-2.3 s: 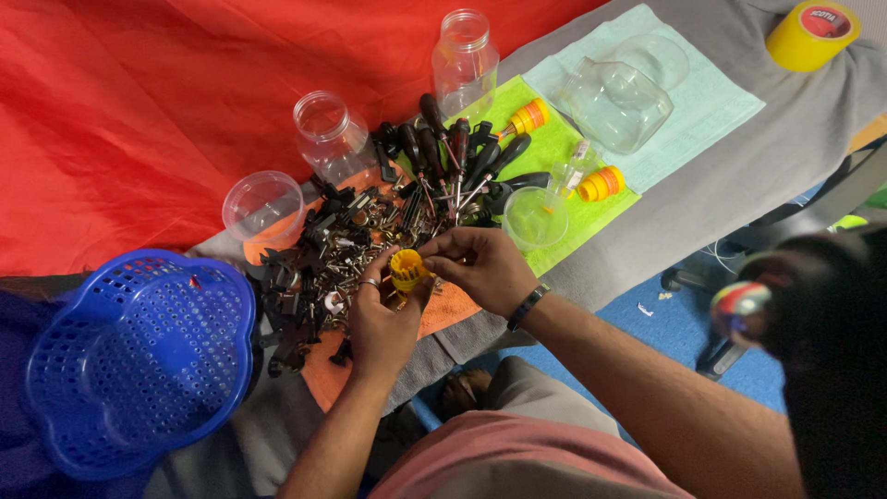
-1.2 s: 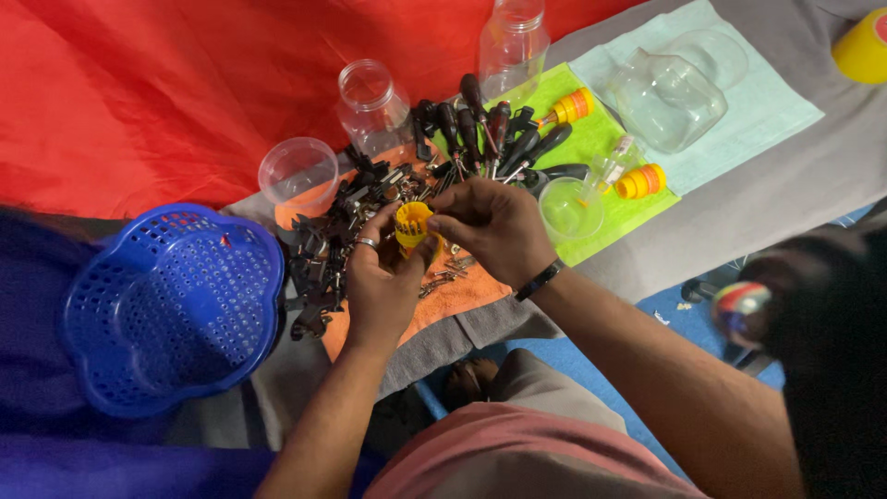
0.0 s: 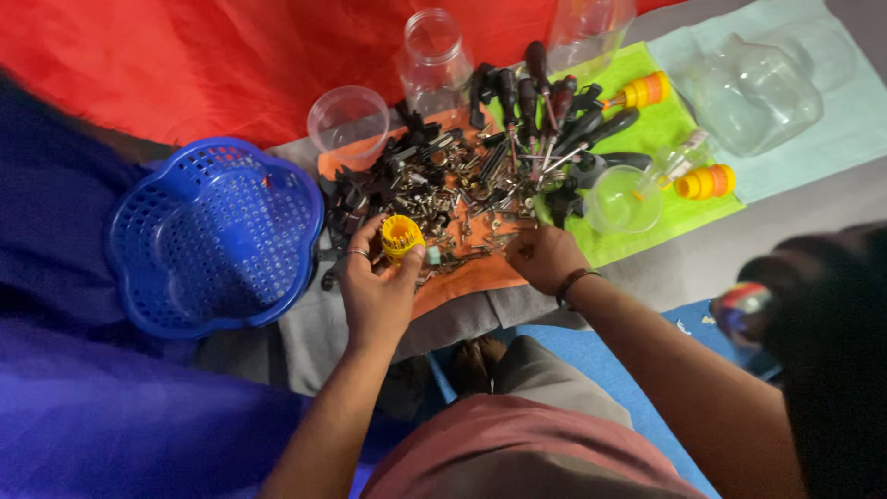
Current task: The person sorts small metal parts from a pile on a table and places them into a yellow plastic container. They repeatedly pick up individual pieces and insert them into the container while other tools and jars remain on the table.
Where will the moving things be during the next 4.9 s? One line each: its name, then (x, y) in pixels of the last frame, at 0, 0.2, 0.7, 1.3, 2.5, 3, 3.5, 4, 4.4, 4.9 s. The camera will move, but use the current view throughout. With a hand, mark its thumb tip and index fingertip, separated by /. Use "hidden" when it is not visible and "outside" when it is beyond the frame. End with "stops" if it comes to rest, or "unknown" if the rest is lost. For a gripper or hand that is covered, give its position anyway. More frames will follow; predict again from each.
yellow plastic bit holder: (401, 237) (395, 246) (395, 244) (405, 241) (494, 215) (564, 204) (584, 204) (624, 205) (613, 201) (590, 203)
small metal screwdriver bit: hidden hidden hidden hidden hidden (581, 189) (601, 197) (647, 200) (630, 197) (608, 196)
left hand: (420, 247)/(390, 217) (413, 257)/(380, 226) (412, 257)/(380, 224) (423, 251)/(391, 219) (507, 232)/(481, 190) (584, 221)/(563, 173) (612, 219)/(588, 177) (647, 216)/(638, 176) (634, 227)/(620, 181) (614, 220)/(591, 185)
right hand: (508, 254)/(513, 254) (498, 247)/(491, 237) (483, 260)/(480, 234) (510, 238)/(504, 229) (534, 217)/(535, 197) (594, 197)/(587, 189) (608, 203)/(612, 199) (659, 204)/(660, 202) (639, 206)/(645, 200) (617, 201)/(623, 199)

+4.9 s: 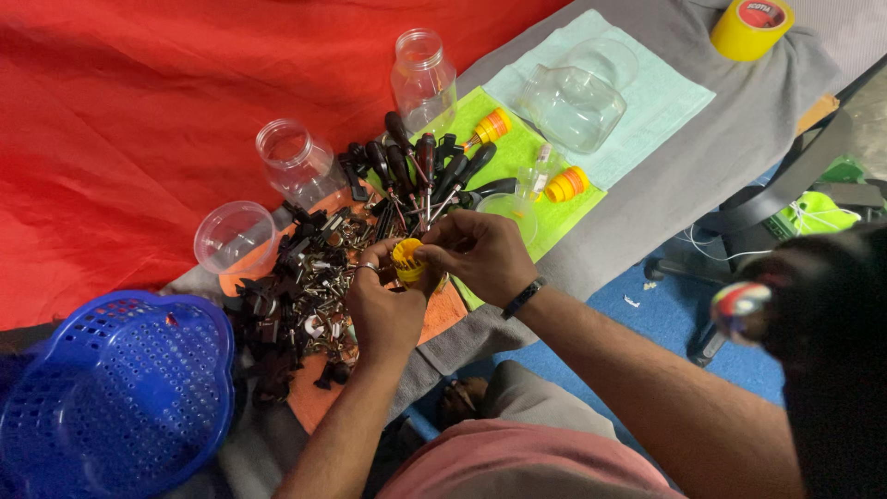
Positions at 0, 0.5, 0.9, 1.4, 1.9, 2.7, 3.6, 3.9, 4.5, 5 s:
yellow plastic bit holder: (409, 259) (396, 254) (314, 271) (256, 322) (261, 350) (284, 283) (361, 253) (407, 215) (428, 192) (378, 207)
small metal screwdriver bit: (416, 249) (402, 236) (321, 249) hidden hidden hidden hidden hidden hidden hidden
small metal screwdriver bit: hidden hidden hidden hidden hidden hidden (376, 226) (441, 210) (455, 186) (399, 184)
left hand: (434, 266)/(404, 244) (420, 269)/(380, 229) (345, 281)/(295, 247) (285, 323)/(233, 307) (288, 347)/(239, 344) (307, 290)/(260, 264) (388, 259)/(351, 224) (429, 223)/(401, 190) (449, 193)/(411, 163) (405, 207)/(351, 186)
right hand: (424, 251)/(430, 246) (412, 240)/(410, 233) (331, 251)/(331, 242) (343, 254)/(338, 251) (371, 309)/(369, 303) (366, 283)/(354, 262) (388, 232)/(380, 224) (452, 211)/(445, 204) (466, 193)/(459, 185) (415, 187)/(410, 179)

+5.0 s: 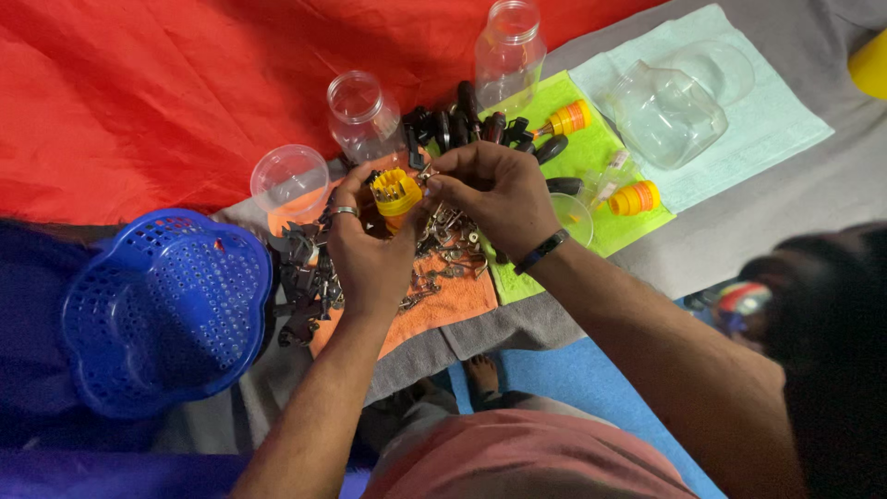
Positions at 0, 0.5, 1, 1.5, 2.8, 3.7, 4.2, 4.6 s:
yellow plastic bit holder: (396, 195) (352, 223) (298, 277) (289, 297) (305, 274) (418, 252) (355, 259) (304, 272)
small metal screwdriver bit: (423, 176) (365, 213) hidden hidden hidden hidden hidden hidden
small metal screwdriver bit: hidden hidden hidden hidden hidden hidden (390, 226) (316, 249)
left hand: (424, 201)/(374, 168) (387, 231)/(342, 195) (321, 286)/(285, 256) (312, 304)/(279, 276) (328, 285)/(293, 251) (431, 272)/(421, 226) (378, 271)/(346, 234) (333, 281)/(295, 248)
right hand: (438, 183)/(436, 173) (377, 218)/(380, 205) (396, 280)/(408, 277) (392, 282)/(388, 259) (425, 242)/(434, 242) (447, 251)/(444, 244) (396, 229)/(397, 217) (322, 251)/(321, 240)

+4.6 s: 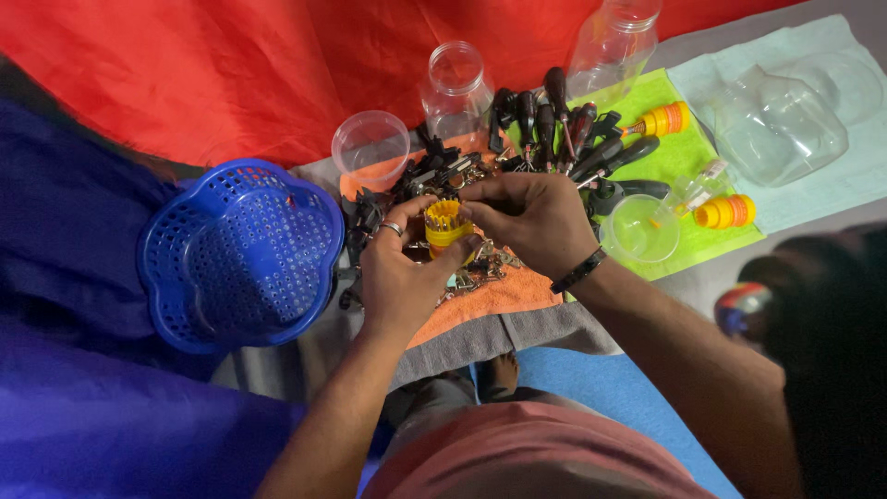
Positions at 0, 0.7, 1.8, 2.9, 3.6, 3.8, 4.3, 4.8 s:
yellow plastic bit holder: (445, 226) (403, 261) (443, 233) (441, 253) (418, 264) (416, 265) (426, 248) (437, 236)
left hand: (476, 241)/(437, 201) (425, 271)/(396, 235) (463, 244)/(436, 206) (460, 263)/(436, 230) (436, 273)/(413, 234) (431, 275)/(406, 237) (442, 258)/(414, 219) (454, 246)/(424, 208)
right hand: (467, 208)/(464, 197) (515, 226)/(511, 229) (481, 236)/(476, 222) (532, 225)/(528, 217) (503, 249)/(498, 235) (506, 232)/(490, 220) (493, 243)/(506, 241) (514, 246)/(512, 247)

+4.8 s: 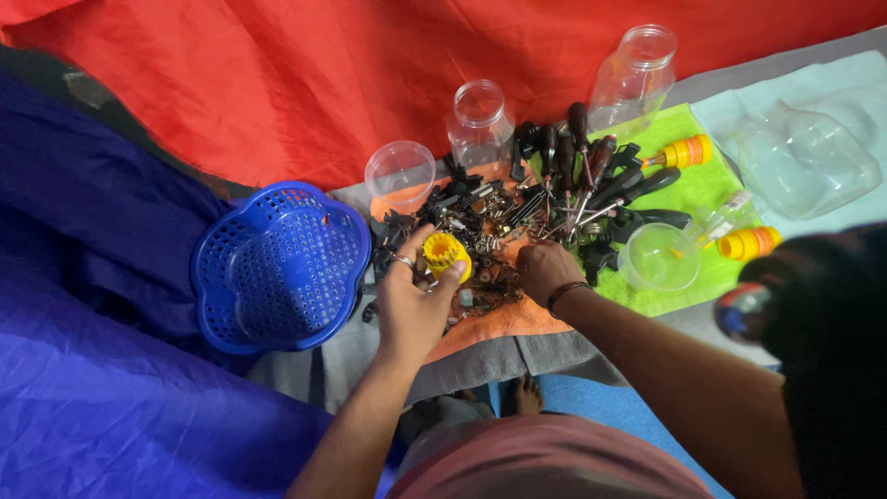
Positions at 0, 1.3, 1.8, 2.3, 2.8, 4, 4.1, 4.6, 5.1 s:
yellow plastic bit holder: (445, 255) (450, 269) (453, 270) (442, 271) (483, 289) (510, 285) (516, 282) (495, 239) (464, 227)
small metal screwdriver bit: hidden hidden hidden hidden hidden hidden hidden (518, 210) (481, 213)
left hand: (460, 265)/(433, 228) (464, 276)/(428, 236) (468, 279)/(433, 239) (457, 281)/(425, 247) (488, 306)/(484, 258) (516, 308)/(516, 259) (523, 299)/(524, 243) (495, 254)/(489, 206) (471, 246)/(458, 201)
right hand: (525, 267)/(522, 268) (466, 243)/(474, 237) (469, 253)/(474, 243) (476, 253)/(474, 245) (500, 278)/(487, 277) (525, 260)/(512, 266) (534, 248)/(528, 255) (536, 213)/(532, 209) (491, 223)/(488, 213)

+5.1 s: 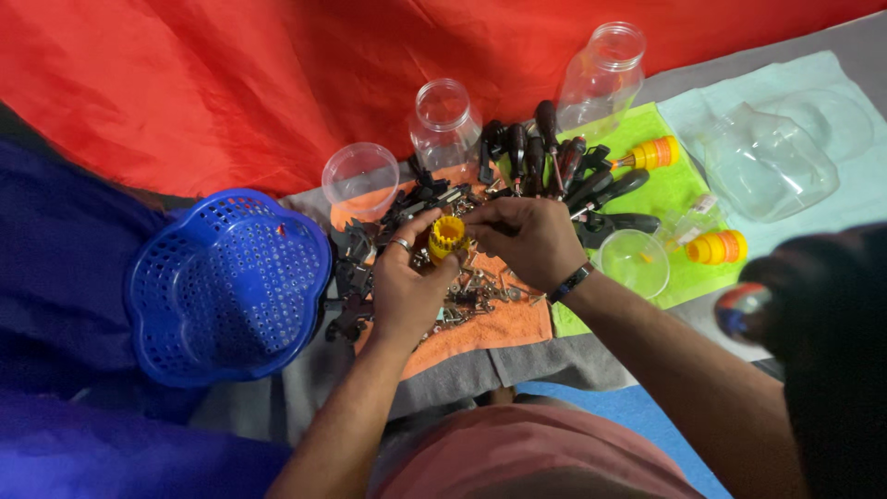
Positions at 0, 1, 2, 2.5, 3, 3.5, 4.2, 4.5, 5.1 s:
yellow plastic bit holder: (446, 238) (371, 255) (391, 278) (437, 253) (492, 240) (511, 285) (488, 284) (480, 285) (474, 283)
left hand: (455, 258)/(439, 211) (389, 260)/(347, 235) (407, 283)/(376, 257) (453, 262)/(427, 231) (508, 248)/(481, 210) (526, 294)/(512, 266) (504, 293)/(488, 264) (497, 295)/(479, 266) (491, 295)/(473, 265)
right hand: (474, 232)/(470, 222) (435, 295)/(430, 257) (471, 297)/(455, 282) (494, 326)/(472, 302) (520, 336)/(494, 310) (530, 351)/(504, 311) (536, 354)/(514, 310) (530, 343)/(511, 309) (528, 302)/(522, 300)

